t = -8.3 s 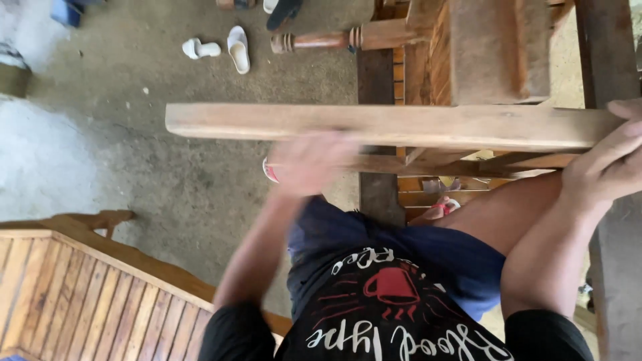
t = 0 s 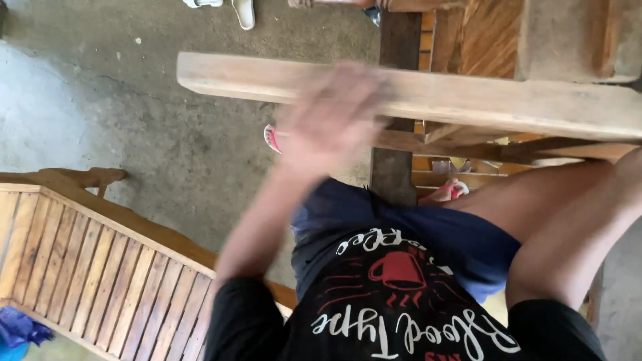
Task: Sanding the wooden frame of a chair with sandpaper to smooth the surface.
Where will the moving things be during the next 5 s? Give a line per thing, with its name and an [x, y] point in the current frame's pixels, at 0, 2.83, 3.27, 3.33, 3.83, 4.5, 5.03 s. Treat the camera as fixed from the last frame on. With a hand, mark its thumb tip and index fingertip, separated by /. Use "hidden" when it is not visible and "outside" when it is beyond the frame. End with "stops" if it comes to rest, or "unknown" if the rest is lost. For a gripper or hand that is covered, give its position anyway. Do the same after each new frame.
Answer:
folded dark sandpaper: [375, 90] hidden [493, 114] [491, 115] [445, 97] outside [571, 125]
left hand: [365, 117]/[369, 86] [620, 355]/[597, 293] unknown

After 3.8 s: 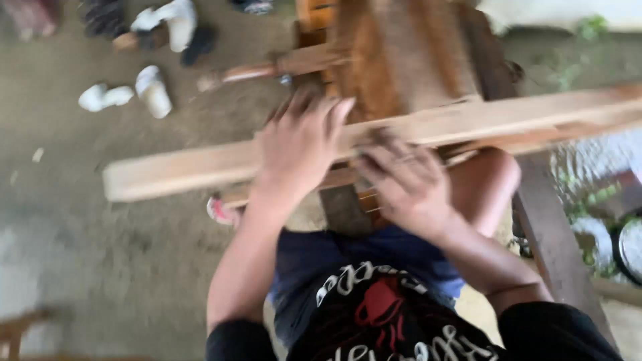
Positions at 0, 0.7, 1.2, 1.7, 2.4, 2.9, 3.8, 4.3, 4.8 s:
folded dark sandpaper: [373, 145] [534, 133] [465, 143] [557, 134] [613, 183] [531, 143] [555, 199] [404, 122] [490, 133]
left hand: [361, 121]/[332, 132] [358, 120]/[335, 156] [359, 121]/[340, 149] [361, 129]/[333, 144] [278, 91]/[272, 102] [298, 86]/[280, 112] [385, 76]/[373, 87] [342, 89]/[328, 114] [336, 99]/[328, 114]
right hand: [402, 178]/[379, 162] [540, 148]/[524, 126] [524, 154]/[529, 146] [560, 145]/[552, 127] [611, 192]/[613, 175] [516, 181]/[519, 145] [570, 210]/[560, 222] [418, 150]/[406, 129] [484, 139]/[469, 130]

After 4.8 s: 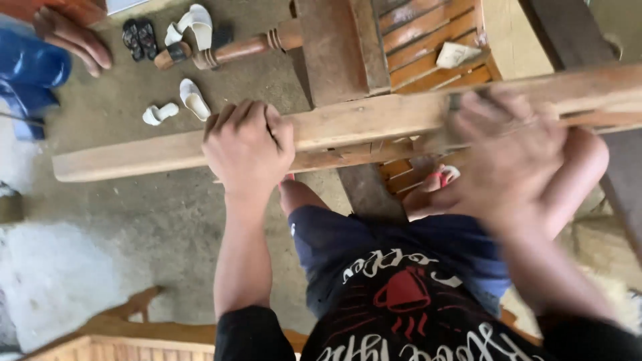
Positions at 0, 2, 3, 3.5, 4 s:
folded dark sandpaper: [463, 110] [424, 110] [320, 123] [448, 101] [451, 101]
right hand: [455, 122]/[437, 110] [433, 141]/[428, 122] [351, 135]/[329, 123] [462, 120]/[438, 97] [456, 112]/[433, 100]

